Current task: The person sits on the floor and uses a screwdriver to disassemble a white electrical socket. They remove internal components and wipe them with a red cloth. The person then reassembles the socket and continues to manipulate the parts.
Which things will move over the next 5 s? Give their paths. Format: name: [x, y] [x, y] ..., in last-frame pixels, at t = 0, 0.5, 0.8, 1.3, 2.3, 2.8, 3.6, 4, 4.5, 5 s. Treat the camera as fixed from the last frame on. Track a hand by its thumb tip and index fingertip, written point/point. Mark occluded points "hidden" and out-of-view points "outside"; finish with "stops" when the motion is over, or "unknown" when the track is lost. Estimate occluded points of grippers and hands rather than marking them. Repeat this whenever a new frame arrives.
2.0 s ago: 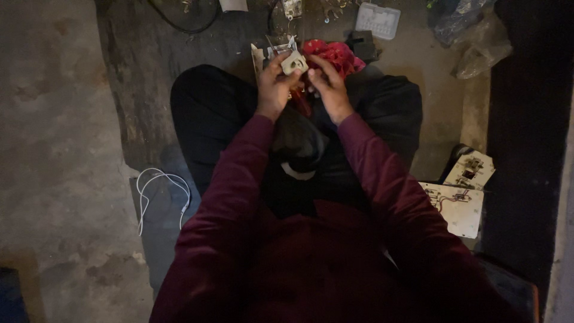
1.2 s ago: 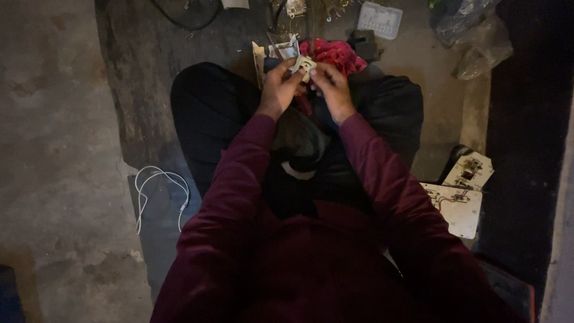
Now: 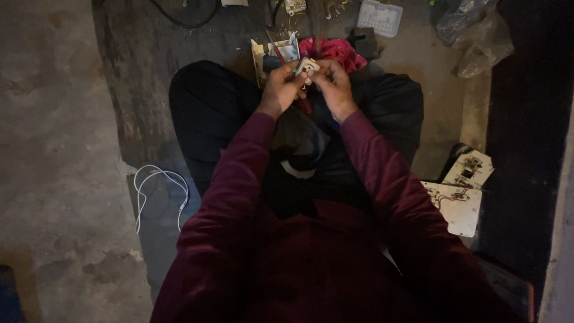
left hand: [306, 75]/[305, 63] [306, 73]/[304, 59] [304, 71]/[302, 59] [302, 71]/[299, 60] [305, 80]/[299, 54] [300, 85]/[299, 59] [309, 82]/[303, 57] [303, 84]/[304, 59] [302, 86]/[293, 53] [303, 74]/[303, 64]
right hand: [311, 73]/[314, 66] [316, 70]/[312, 63] [314, 70]/[311, 62] [312, 71]/[311, 62] [310, 76]/[312, 60] [309, 81]/[313, 67] [305, 81]/[312, 53] [302, 84]/[307, 54] [305, 85]/[314, 57] [310, 85]/[314, 65]

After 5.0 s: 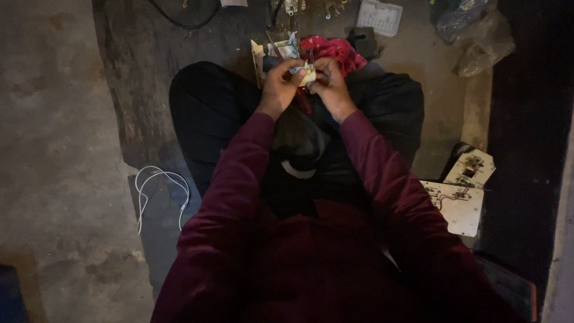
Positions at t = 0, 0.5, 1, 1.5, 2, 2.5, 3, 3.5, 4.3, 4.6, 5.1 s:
white electrical socket module: [306, 74] [306, 73] [306, 70] [302, 70] [302, 69] [302, 69] [302, 68] [305, 67] [307, 61] [306, 67] [336, 57]
left hand: [303, 74]/[303, 65] [308, 85]/[305, 61] [312, 84]/[303, 58] [305, 84]/[302, 55] [302, 82]/[301, 57] [304, 82]/[298, 55] [304, 81]/[297, 55] [305, 80]/[299, 54] [300, 63]/[302, 70] [293, 62]/[301, 82] [298, 76]/[298, 69]
right hand: [310, 85]/[315, 66] [308, 75]/[311, 62] [320, 66]/[313, 67] [315, 71]/[314, 69] [315, 74]/[314, 68] [315, 70]/[313, 65] [315, 69]/[314, 66] [319, 67]/[316, 64] [321, 66]/[315, 56] [310, 73]/[311, 55] [324, 65]/[336, 50]

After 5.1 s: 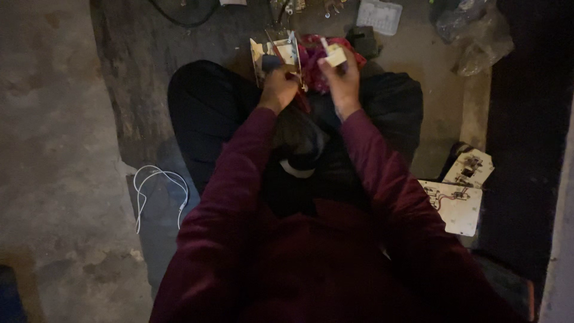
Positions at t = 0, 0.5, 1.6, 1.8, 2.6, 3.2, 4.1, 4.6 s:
white electrical socket module: [335, 57] [327, 61] [320, 68] [320, 71] [318, 66] [321, 66] [323, 58] [324, 57]
small dark gray block component: [270, 62] [270, 62] [270, 62] [273, 62] [285, 63] [292, 63] [304, 70] [305, 69]
left hand: [297, 75]/[297, 69] [306, 95]/[303, 64] [295, 79]/[280, 54] [287, 79]/[274, 50] [274, 53]/[285, 54] [282, 61]/[290, 46] [306, 73]/[300, 57] [307, 71]/[301, 59]
right hand: [323, 64]/[335, 49] [320, 63]/[323, 56] [311, 72]/[319, 62] [311, 75]/[320, 62] [310, 71]/[315, 60] [320, 68]/[321, 59] [340, 51]/[320, 54] [340, 52]/[325, 53]

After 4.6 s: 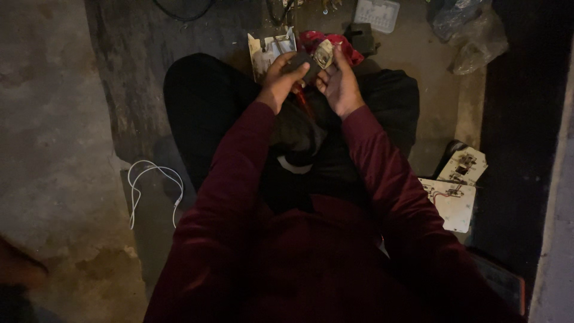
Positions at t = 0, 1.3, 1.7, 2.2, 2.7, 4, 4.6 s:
white electrical socket module: [323, 55] [323, 62] [314, 65] [319, 64] [310, 66] [320, 63] [318, 62]
small dark gray block component: [304, 66] [290, 60] [293, 60] [299, 60] [295, 52] stops
left hand: [306, 68]/[300, 56] [297, 67]/[286, 44] [301, 68]/[293, 48] [298, 65]/[296, 49] [294, 61]/[290, 45] stops
right hand: [340, 49]/[324, 50] [312, 68]/[321, 50] [304, 74]/[315, 53] [306, 73]/[323, 52] [302, 83]/[316, 52] [325, 74]/[322, 53] [319, 68]/[326, 56]

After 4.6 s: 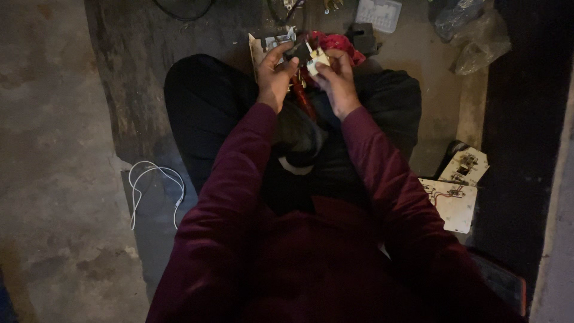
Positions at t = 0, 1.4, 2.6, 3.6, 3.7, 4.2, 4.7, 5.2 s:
small dark gray block component: [297, 53] [298, 53] [299, 56] [299, 62] [298, 63] [290, 64] stops
left hand: [297, 60]/[292, 43] [296, 62]/[294, 46] [296, 66]/[295, 50] [293, 50]/[293, 50] [290, 47]/[293, 52] [276, 44]/[292, 54] [281, 45]/[291, 49] [283, 42]/[290, 51]
right hand: [320, 68]/[327, 55] [310, 69]/[321, 50] [306, 76]/[317, 58] [333, 52]/[319, 59] [331, 54]/[319, 57] [317, 60]/[324, 44] [307, 76]/[314, 51] [310, 75]/[314, 48]

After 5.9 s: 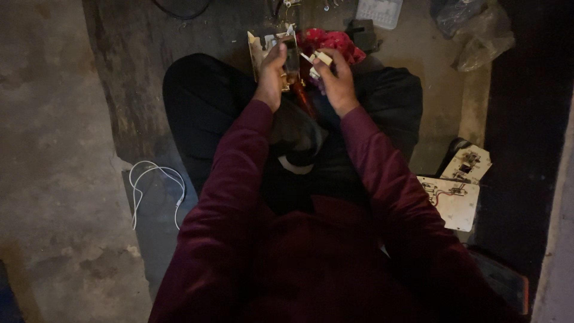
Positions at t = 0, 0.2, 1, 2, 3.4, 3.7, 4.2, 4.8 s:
left hand: [281, 46]/[291, 40] [282, 55]/[287, 42] [281, 56]/[290, 47] [297, 60]/[297, 47] [295, 60]/[295, 45] [290, 58]/[288, 44] [293, 64]/[289, 46] [291, 70]/[290, 50]
right hand: [317, 63]/[317, 55] [318, 61]/[314, 54] [322, 59]/[314, 64] [302, 75]/[321, 58] [327, 57]/[316, 63] [330, 61]/[317, 60] [306, 74]/[319, 52] [306, 74]/[317, 49]

